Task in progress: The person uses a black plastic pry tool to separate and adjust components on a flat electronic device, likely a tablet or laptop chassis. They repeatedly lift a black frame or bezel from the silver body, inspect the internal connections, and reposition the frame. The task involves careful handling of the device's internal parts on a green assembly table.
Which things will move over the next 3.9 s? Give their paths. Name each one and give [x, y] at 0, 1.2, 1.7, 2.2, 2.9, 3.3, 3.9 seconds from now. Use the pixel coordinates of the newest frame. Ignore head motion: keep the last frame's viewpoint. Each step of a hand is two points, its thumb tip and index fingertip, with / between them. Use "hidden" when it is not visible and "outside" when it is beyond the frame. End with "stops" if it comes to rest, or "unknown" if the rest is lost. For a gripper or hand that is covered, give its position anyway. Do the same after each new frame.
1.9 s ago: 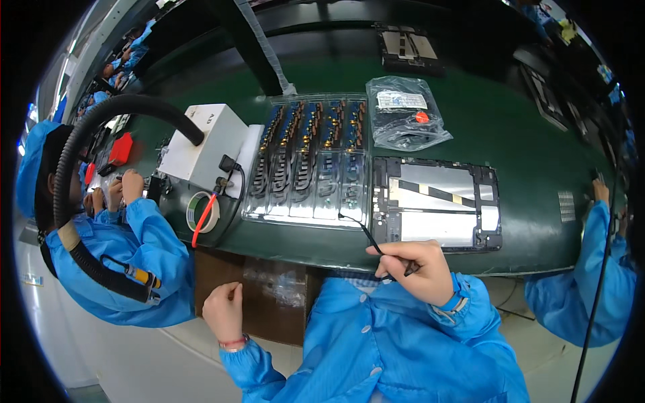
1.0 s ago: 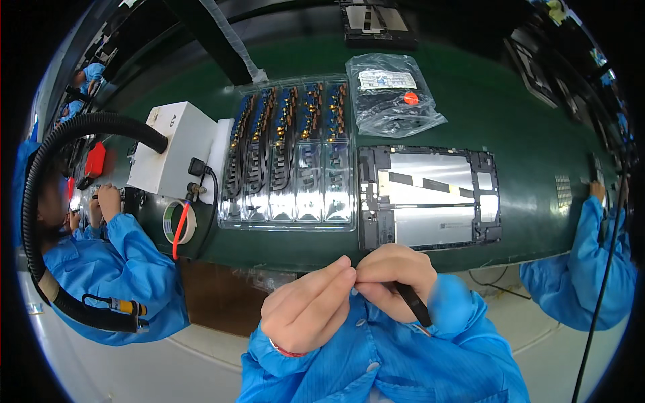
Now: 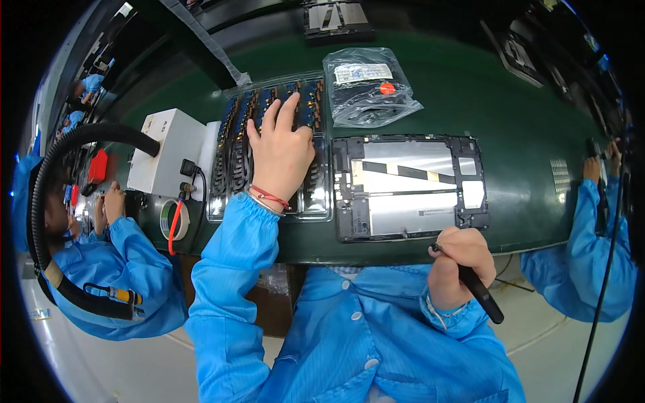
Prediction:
black tweezers (pry tool): [476, 288] [426, 177] [482, 154] [504, 154] [491, 158] [489, 155] [435, 160]
black flex cable with small circuit board: [435, 249] [416, 150] [442, 161] [453, 157] [436, 161] [440, 160] [419, 153]
left hand: [304, 143]/[304, 140] [402, 156]/[403, 110] [407, 152]/[423, 119] [399, 163]/[420, 128] [401, 173]/[418, 154] [433, 178]/[441, 154] [424, 281]/[441, 250]
right hand: [431, 257]/[440, 249] [428, 158]/[421, 145] [462, 139]/[460, 123] [486, 155]/[485, 140] [478, 159]/[473, 142] [478, 157]/[474, 139] [436, 149]/[419, 133]

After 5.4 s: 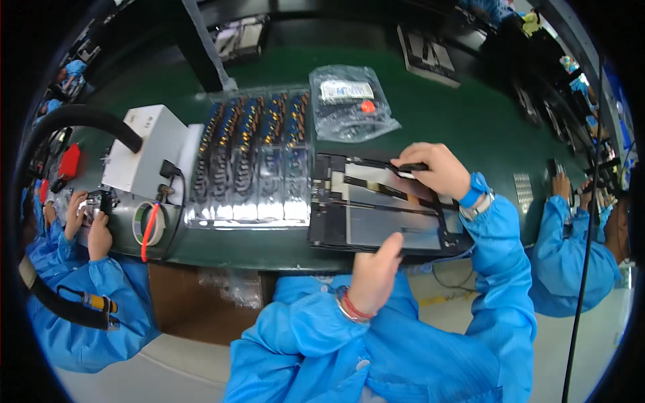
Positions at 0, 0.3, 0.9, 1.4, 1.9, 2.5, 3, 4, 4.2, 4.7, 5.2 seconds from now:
black tweezers (pry tool): [411, 167] [410, 169] [408, 172] [406, 174] [462, 206] [423, 69] [432, 78] [453, 101] [412, 155] [394, 182] [366, 63]
open tablet chassis: [388, 205] [479, 183] [479, 198] [381, 201] [385, 205] [347, 24] [282, 41] [234, 38] stops
open tablet chassis: [428, 55] [428, 55] [428, 55] [428, 55] [428, 55] [428, 55] [428, 55] [428, 55] [428, 55] [428, 55] [340, 34]
black padded tablet tray: [328, 156] [328, 156] [328, 156] [328, 156] [383, 252] [341, 62] [282, 65] hidden hidden hidden [339, 66]
left hand: [400, 241]/[398, 221] [452, 233]/[472, 174] [426, 239]/[448, 199] [398, 257]/[407, 243] [326, 262]/[316, 240] [357, 214]/[377, 143] [322, 160]/[349, 94] [410, 293]/[431, 282] [405, 287]/[424, 280] [402, 291]/[404, 283] [411, 274]/[438, 249]
right hand: [419, 170]/[397, 159] [452, 135]/[440, 110] [435, 130]/[425, 93] [412, 175]/[396, 155] [454, 206]/[457, 192] [423, 51]/[417, 53] [323, 35]/[328, 45] [440, 103]/[431, 91] [407, 167]/[400, 152] [384, 184]/[384, 177] [365, 69]/[359, 46]

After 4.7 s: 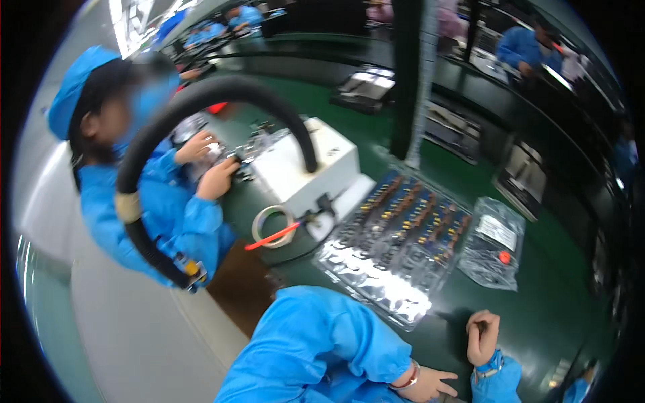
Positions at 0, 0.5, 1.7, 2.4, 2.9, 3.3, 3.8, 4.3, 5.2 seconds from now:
black tweezers (pry tool): [482, 327] [519, 202] hidden [528, 309] [502, 272] [500, 274] [497, 274] [484, 301] [432, 372]
open tablet chassis: [522, 176] [513, 164] [487, 343] [463, 336] stops
black padded tablet tray: hidden [498, 186] [438, 359] hidden hidden hidden hidden hidden hidden
left hand: [421, 402]/[426, 396] [440, 397]/[471, 391] outside [474, 302]/[471, 276] [471, 295]/[467, 274] [471, 295]/[469, 276] [471, 296]/[469, 277] [440, 321]/[453, 303] [284, 304]/[291, 291]
right hand: [474, 324]/[478, 319] [516, 207]/[521, 182] [452, 361]/[451, 348] [512, 290]/[497, 294] [491, 268]/[494, 258] [488, 272]/[490, 262] [486, 273]/[487, 264] outside/[486, 400] [416, 370]/[412, 358]

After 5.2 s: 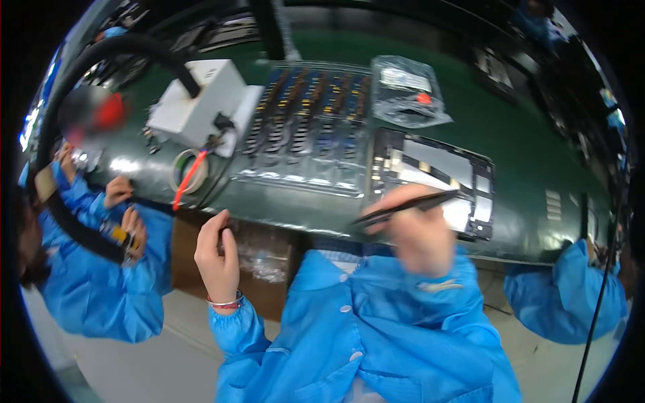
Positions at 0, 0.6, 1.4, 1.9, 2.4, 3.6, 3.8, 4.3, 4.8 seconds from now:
black tweezers (pry tool): [408, 207] [480, 148] [481, 157] [477, 154] [494, 148] [475, 228] [444, 199] [443, 227] [424, 246]
black flex cable with small circuit board: hidden hidden hidden hidden hidden [311, 89] [399, 176] [424, 174] [422, 178]
left hand: [225, 232]/[225, 214] [435, 164]/[441, 139] [427, 163]/[439, 150] [430, 160]/[440, 147] [430, 166]/[442, 149] [295, 86]/[304, 70] [364, 193]/[389, 186] [398, 201]/[411, 183] [392, 203]/[406, 193]
right hand: [387, 213]/[373, 199] [460, 150]/[457, 145] [462, 159]/[459, 149] [461, 155]/[457, 146] [479, 147]/[475, 142] [454, 220]/[444, 212] [411, 205]/[394, 192] [406, 210]/[409, 193] [408, 217]/[412, 196]

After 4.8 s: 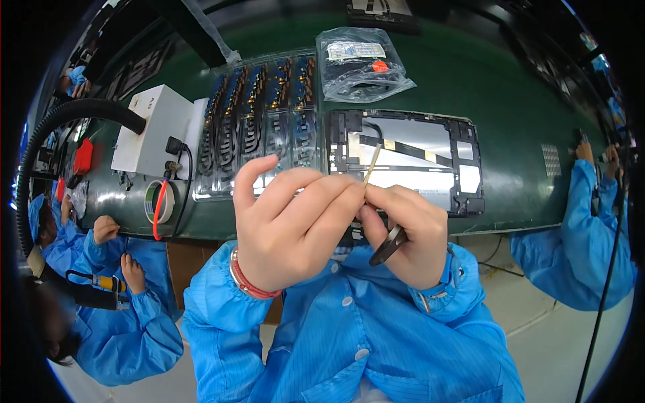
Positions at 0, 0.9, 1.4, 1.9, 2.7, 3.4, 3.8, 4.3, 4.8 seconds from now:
black tweezers (pry tool): [389, 245] [398, 243] [378, 257] [376, 250] [369, 296] [465, 275] [506, 144] [424, 158] [424, 163]
black flex cable with small circuit board: [372, 166] [350, 188] [343, 228] [332, 238] [333, 236] [432, 225] [472, 118] [411, 131] [416, 133]
left hand: [341, 203]/[351, 191] [203, 281]/[201, 278] [303, 236]/[299, 199] [303, 232]/[312, 216] [310, 235]/[314, 225] [288, 158]/[289, 154] [376, 128]/[380, 114] [401, 136]/[399, 112] [401, 140]/[402, 109]
right hand: [366, 213]/[364, 190] [364, 234]/[354, 219] [359, 260]/[346, 240] [355, 255]/[343, 231] [335, 259]/[334, 239] [433, 230]/[441, 220] [478, 125]/[478, 118] [427, 146]/[420, 129] [424, 145]/[417, 129]

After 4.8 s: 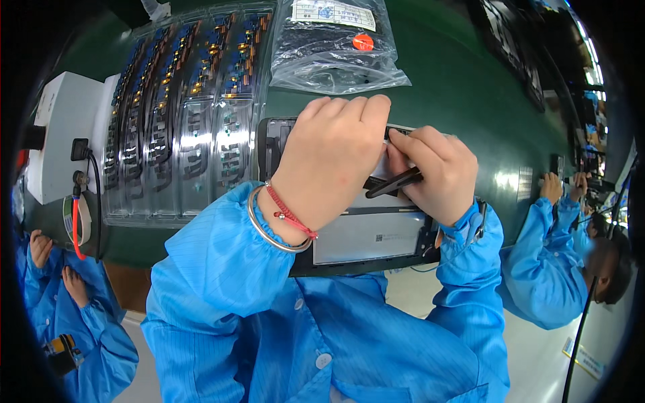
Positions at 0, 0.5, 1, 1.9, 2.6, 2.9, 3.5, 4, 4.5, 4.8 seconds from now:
black tweezers (pry tool): [395, 182] [390, 170] [476, 167] [461, 169] [468, 163] [434, 139] [399, 151] [413, 146] [496, 191] hidden
open tablet chassis: [353, 193] [353, 193] [353, 193] [353, 193] [353, 193] [353, 193] [364, 193] [370, 195] [481, 262] [520, 292]
black flex cable with small circuit board: [389, 133] [385, 123] [412, 140] [405, 142] [402, 137] [402, 137] [390, 129] hidden hidden hidden
left hand: [371, 146]/[383, 107] [368, 139]/[398, 106] [362, 153]/[394, 129] [366, 164]/[397, 152] [375, 178]/[395, 144] [360, 212]/[395, 174] [337, 265]/[366, 248] [326, 256]/[354, 242] [458, 300]/[482, 245] [437, 288]/[506, 293]
right hand: [399, 156]/[396, 137] [402, 157]/[400, 137] [461, 158]/[465, 145] [450, 162]/[458, 140] [459, 139]/[468, 116] [437, 140]/[421, 113] [414, 143]/[391, 118] [421, 149]/[401, 123] [468, 181]/[477, 138] [472, 239]/[502, 193]

